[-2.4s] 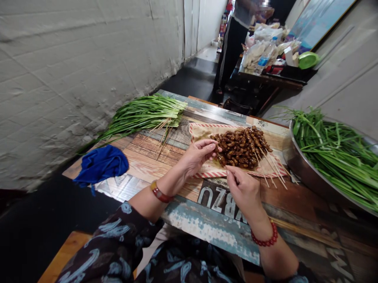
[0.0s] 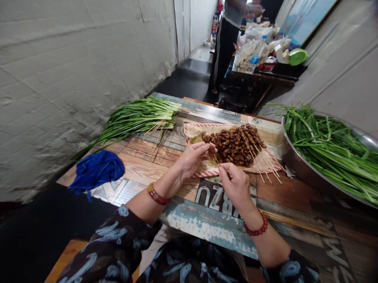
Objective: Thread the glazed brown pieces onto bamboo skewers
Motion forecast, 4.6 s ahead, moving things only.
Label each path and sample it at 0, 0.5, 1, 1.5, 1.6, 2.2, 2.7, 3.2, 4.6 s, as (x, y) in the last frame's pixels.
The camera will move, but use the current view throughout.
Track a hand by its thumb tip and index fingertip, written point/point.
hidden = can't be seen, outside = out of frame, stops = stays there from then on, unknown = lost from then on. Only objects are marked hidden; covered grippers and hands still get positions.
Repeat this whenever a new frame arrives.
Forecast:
bamboo skewer with glazed brown pieces: (213, 153) (216, 155) (210, 153) (212, 154) (213, 153) (221, 152) (228, 153) (230, 153) (219, 160)
glazed brown piece: hidden hidden hidden hidden hidden hidden hidden (210, 140) (199, 138)
left hand: (212, 145)/(214, 147) (218, 152)/(222, 153) (204, 139)/(208, 136) (209, 143)/(212, 141) (211, 144)/(213, 143) (208, 142)/(210, 142) (209, 145)/(212, 142) (210, 145)/(212, 144) (199, 136)/(200, 132)
right hand: (221, 168)/(218, 170) (223, 167)/(219, 169) (221, 169)/(217, 172) (221, 169)/(217, 172) (221, 168)/(218, 171) (232, 163)/(228, 164) (239, 161)/(233, 162) (239, 161)/(233, 162) (229, 169)/(226, 171)

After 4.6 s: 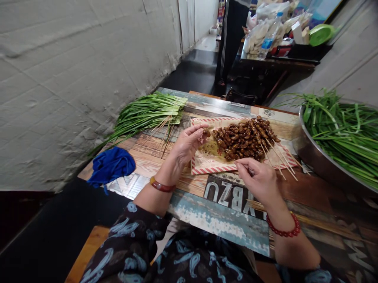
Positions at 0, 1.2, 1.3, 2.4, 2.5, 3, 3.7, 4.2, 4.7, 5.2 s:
bamboo skewer with glazed brown pieces: (227, 155) (224, 155) (224, 155) (218, 149) stops
right hand: (239, 165)/(235, 167) (236, 167)/(231, 169) (236, 167)/(231, 169) (234, 167)/(228, 167) (233, 167)/(228, 167) (232, 167)/(226, 167) (230, 167)/(225, 168) (228, 167)/(224, 169) (227, 165)/(222, 167) (227, 164)/(224, 166)

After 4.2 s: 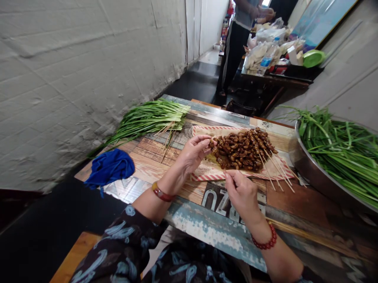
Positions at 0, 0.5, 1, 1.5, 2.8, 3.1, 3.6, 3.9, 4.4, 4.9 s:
left hand: (212, 141)/(210, 140) (212, 141)/(210, 140) (209, 137)/(214, 137) (223, 152)/(224, 149) (218, 145)/(218, 147) (208, 135)/(214, 137) (207, 136)/(209, 137) (209, 138)/(210, 140) (210, 138)/(215, 138) (222, 149)/(224, 149)

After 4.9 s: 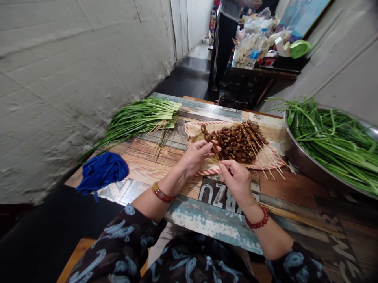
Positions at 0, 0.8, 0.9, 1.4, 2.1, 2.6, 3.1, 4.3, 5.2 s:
bamboo skewer with glazed brown pieces: (212, 145) (208, 144) (207, 145) (207, 145) (208, 147) (211, 146) (244, 134) hidden hidden
bunch of filled bamboo skewers: (258, 143) (258, 143) (258, 143) (258, 143) (258, 143) (258, 143) (258, 143) (256, 139) (219, 137)
left hand: (214, 144)/(216, 144) (200, 131)/(205, 133) (199, 131)/(202, 133) (198, 131)/(203, 130) (198, 132)/(199, 132) (200, 130)/(207, 132) (198, 128)/(206, 131) (184, 122)/(193, 126) (165, 116)/(174, 118)
right hand: (221, 165)/(219, 166) (220, 167)/(218, 169) (219, 167)/(217, 170) (219, 167)/(217, 171) (220, 168)/(218, 171) (223, 165)/(219, 167) (255, 151)/(250, 151) (259, 156)/(266, 147) (232, 157)/(229, 159)

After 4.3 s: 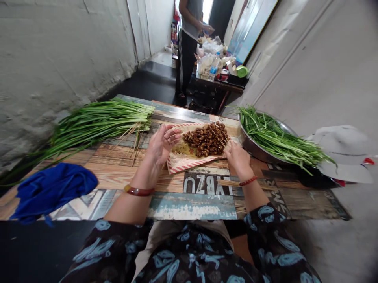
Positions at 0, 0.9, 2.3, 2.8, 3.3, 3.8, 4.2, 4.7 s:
bunch of filled bamboo skewers: (223, 137) (195, 137) (180, 147) stops
left hand: (164, 123)/(172, 127) (146, 118)/(153, 121) (170, 126)/(172, 123) (162, 122)/(163, 121) (154, 119)/(157, 120) (158, 122)/(159, 120) (175, 131)/(174, 127) (189, 138)/(191, 135)
right hand: (227, 149)/(231, 142) (207, 152)/(205, 154) (184, 166)/(187, 156) (190, 166)/(186, 161) (183, 172)/(176, 169) (185, 170)/(181, 163) (187, 178)/(186, 164) (230, 169)/(226, 160)

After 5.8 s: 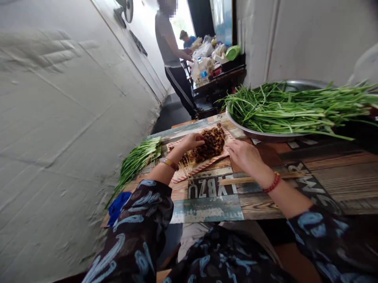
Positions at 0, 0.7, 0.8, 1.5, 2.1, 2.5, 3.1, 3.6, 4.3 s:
bamboo skewer with glazed brown pieces: (224, 135) (200, 137) (190, 149) (188, 159) hidden hidden hidden hidden hidden
paper bag with striped border and red lettering: hidden (127, 87) (127, 87) (127, 87) (127, 87) (127, 87) (127, 87) (105, 230) (105, 217)
left hand: (205, 143)/(203, 142) (160, 170)/(163, 166) (162, 178)/(164, 173) (163, 183)/(165, 177) (164, 182)/(165, 176) (163, 186)/(164, 180) (173, 208)/(172, 196) (95, 240)/(79, 238) (119, 216)/(106, 210)
right hand: (228, 150)/(226, 150) (209, 158)/(207, 155) (196, 166)/(194, 164) (187, 174)/(190, 170) (183, 177)/(184, 174) (221, 177)/(222, 167) (207, 181)/(208, 177) (184, 179)/(189, 171) (162, 168)/(157, 164)

